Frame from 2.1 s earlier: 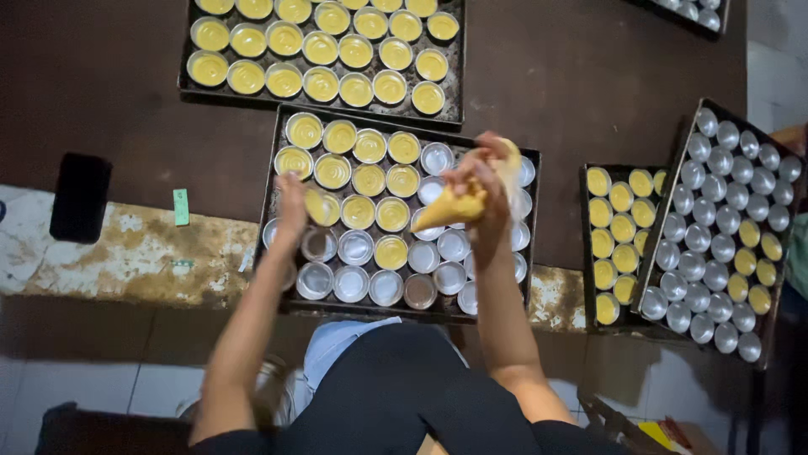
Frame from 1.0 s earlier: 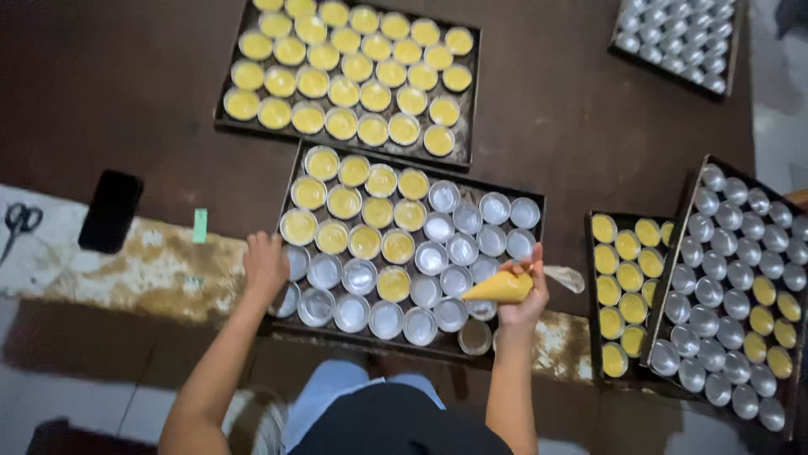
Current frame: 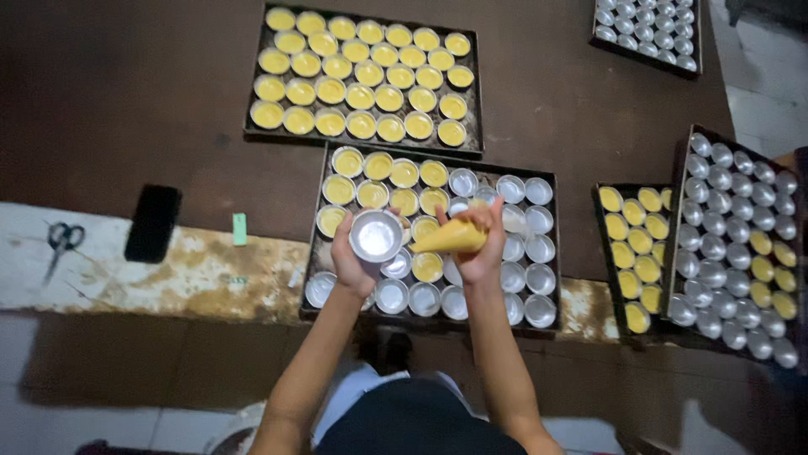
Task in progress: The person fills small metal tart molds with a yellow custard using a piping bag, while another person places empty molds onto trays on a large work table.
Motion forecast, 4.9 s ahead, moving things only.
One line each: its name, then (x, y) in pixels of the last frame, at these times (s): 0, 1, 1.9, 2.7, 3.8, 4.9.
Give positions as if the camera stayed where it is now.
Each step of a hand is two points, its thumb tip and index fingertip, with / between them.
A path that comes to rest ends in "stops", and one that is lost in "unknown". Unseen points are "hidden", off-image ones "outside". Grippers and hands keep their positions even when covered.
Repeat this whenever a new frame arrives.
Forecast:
piping bag of yellow custard: (454, 236) (469, 236) (494, 259) (523, 274) (456, 252) (461, 256)
round metal tart mold: (375, 236) (422, 235) (335, 256) stops
round metal tart mold: (362, 259) (362, 259) (362, 259) (370, 242) (423, 256) (373, 272)
left hand: (351, 210)/(381, 208) (381, 212)/(397, 196) (310, 228)/(313, 227) (364, 231)/(355, 228) (384, 232)/(405, 221) (363, 240)/(367, 235)
right hand: (500, 203)/(486, 227) (511, 185)/(481, 231) (529, 217)/(509, 223) (561, 258)/(549, 265) (500, 206)/(475, 251) (490, 203)/(464, 223)

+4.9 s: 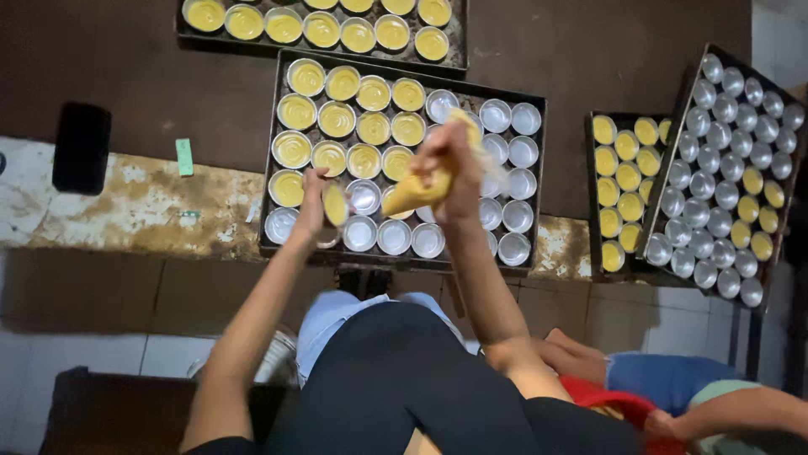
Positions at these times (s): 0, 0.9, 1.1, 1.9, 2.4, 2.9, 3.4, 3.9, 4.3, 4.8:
piping bag of yellow custard: (424, 187) (494, 194) (461, 173) (419, 184) (426, 165) (408, 177) (510, 216) (476, 209) (434, 189) (438, 184)
round metal tart mold: (333, 205) (320, 193) stops
round metal tart mold: (362, 197) (369, 174) (377, 177) (384, 191) (387, 197) (382, 200) (349, 199) stops
round metal tart mold: (360, 234) (360, 234) (360, 234) (360, 234) (360, 234) (360, 234) (360, 234) (381, 198) (402, 202) (403, 208)
left hand: (322, 169)/(328, 163) (367, 165)/(369, 152) (352, 150)/(375, 144) (335, 163)/(363, 156) (345, 165)/(374, 157) (341, 157)/(376, 153) (355, 218)/(342, 207) (377, 186)/(380, 168) (365, 166)/(390, 159) (362, 174)/(383, 156)
right hand: (460, 125)/(429, 149) (530, 182)/(513, 191) (522, 133)/(497, 172) (479, 140)/(443, 195) (497, 126)/(455, 175) (466, 142)/(431, 192) (570, 175)/(552, 186) (514, 175)/(505, 194) (495, 139)/(463, 193) (493, 151)/(458, 196)

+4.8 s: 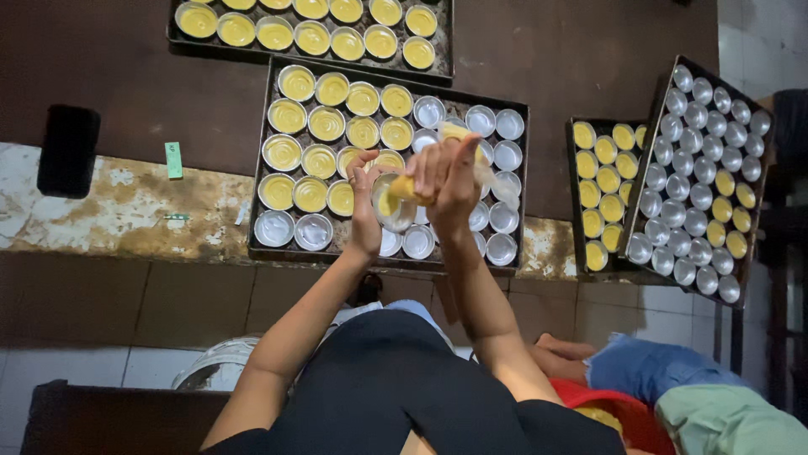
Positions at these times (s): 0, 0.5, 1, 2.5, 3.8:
piping bag of yellow custard: (427, 181) (425, 200) (446, 210) (415, 189) (431, 181)
round metal tart mold: (393, 202) (383, 198) (354, 205) hidden hidden
round metal tart mold: (313, 231) (313, 231) (313, 231) (377, 199) (385, 214)
left hand: (353, 172)/(372, 156) (343, 170)/(365, 149) (310, 171)/(329, 157) (329, 174)/(355, 163) (338, 177)/(366, 156)
right hand: (478, 148)/(446, 192) (473, 156)/(446, 203) (492, 152)/(464, 198) (467, 148)/(434, 197) (465, 153)/(437, 198)

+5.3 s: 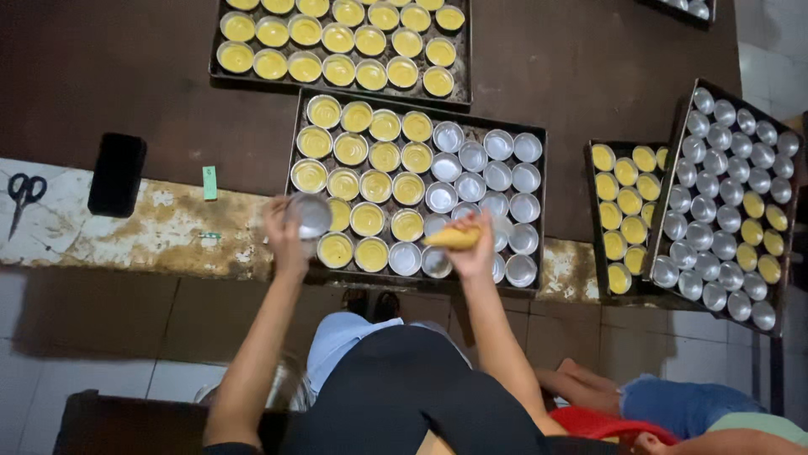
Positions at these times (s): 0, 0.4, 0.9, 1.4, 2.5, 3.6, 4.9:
piping bag of yellow custard: (456, 236) (423, 193) (427, 196) (423, 196) (495, 243) (505, 256) (455, 198)
round metal tart mold: (308, 216) (379, 205) (387, 214) (389, 213) (302, 232) (298, 248) (298, 248)
round metal tart mold: (405, 258) (405, 258) (405, 258) (405, 258) (405, 258) (405, 258) (416, 220)
left hand: (298, 213)/(281, 207) (331, 184)/(361, 175) (338, 191)/(360, 181) (347, 191)/(368, 178) (323, 225)/(311, 205) (399, 242)/(388, 232) (377, 195)/(403, 185)
right hand: (490, 210)/(476, 210) (493, 135)/(455, 187) (465, 162)/(437, 210) (464, 166)/(433, 217) (532, 205)/(512, 227) (534, 243)/(525, 234) (480, 176)/(457, 221)

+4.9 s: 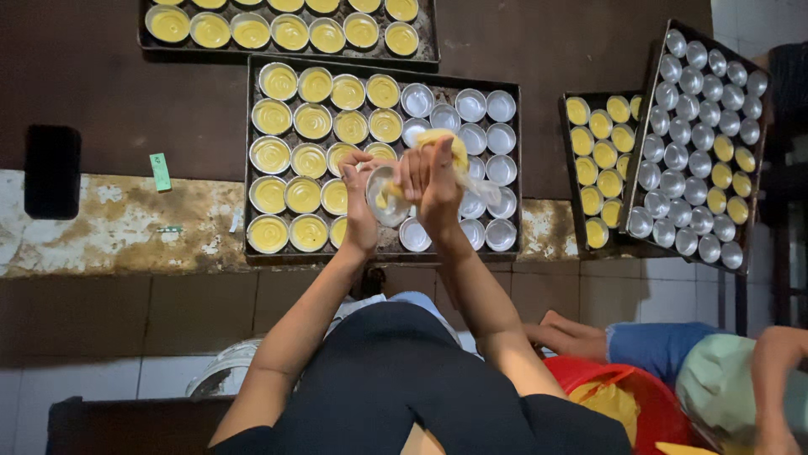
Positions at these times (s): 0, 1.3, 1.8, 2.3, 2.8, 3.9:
piping bag of yellow custard: (427, 169) (469, 210) (550, 267) (478, 199) (440, 181) (466, 178)
round metal tart mold: (388, 196) (383, 215) (386, 225) (389, 233) stops
round metal tart mold: (414, 235) (414, 235) (414, 235) (411, 193) (401, 197) (416, 211)
left hand: (343, 172)/(371, 159) (366, 181)/(377, 175) (413, 228)/(404, 220) (399, 170)/(412, 164) (360, 166)/(374, 150) (386, 178)/(400, 155)
right hand: (450, 144)/(431, 194) (486, 174)/(469, 193) (570, 237)/(575, 228) (541, 163)/(509, 196) (470, 157)/(439, 202) (495, 164)/(463, 193)

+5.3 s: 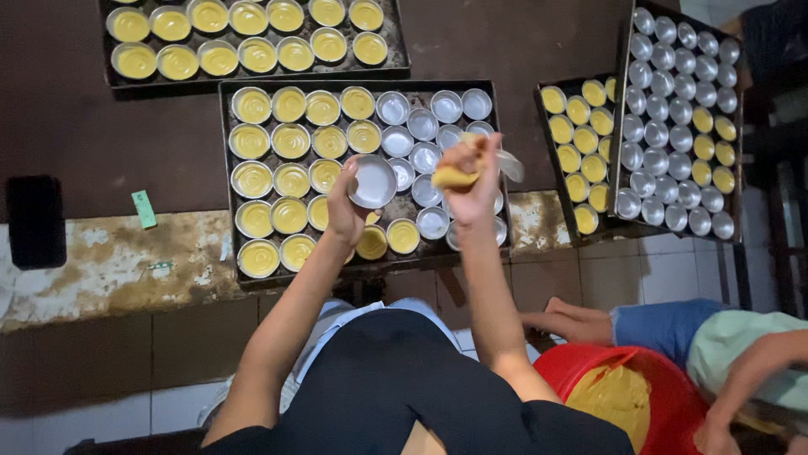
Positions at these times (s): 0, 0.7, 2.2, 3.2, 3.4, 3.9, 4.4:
piping bag of yellow custard: (458, 174) (412, 175) (440, 176) (431, 184) (423, 188) (482, 208) (499, 250)
round metal tart mold: (371, 182) (376, 203) (381, 205) (388, 213) (388, 212) (389, 203) (391, 206)
left hand: (357, 165)/(365, 159) (335, 177)/(352, 166) (338, 177)/(358, 168) (346, 179)/(363, 168) (350, 180)/(366, 169) (385, 175)/(372, 175) (395, 269)/(399, 262)
right hand: (508, 139)/(492, 134) (441, 154)/(408, 198) (470, 150)/(439, 190) (461, 164)/(431, 206) (452, 171)/(422, 208) (534, 172)/(504, 208) (535, 216)/(515, 246)

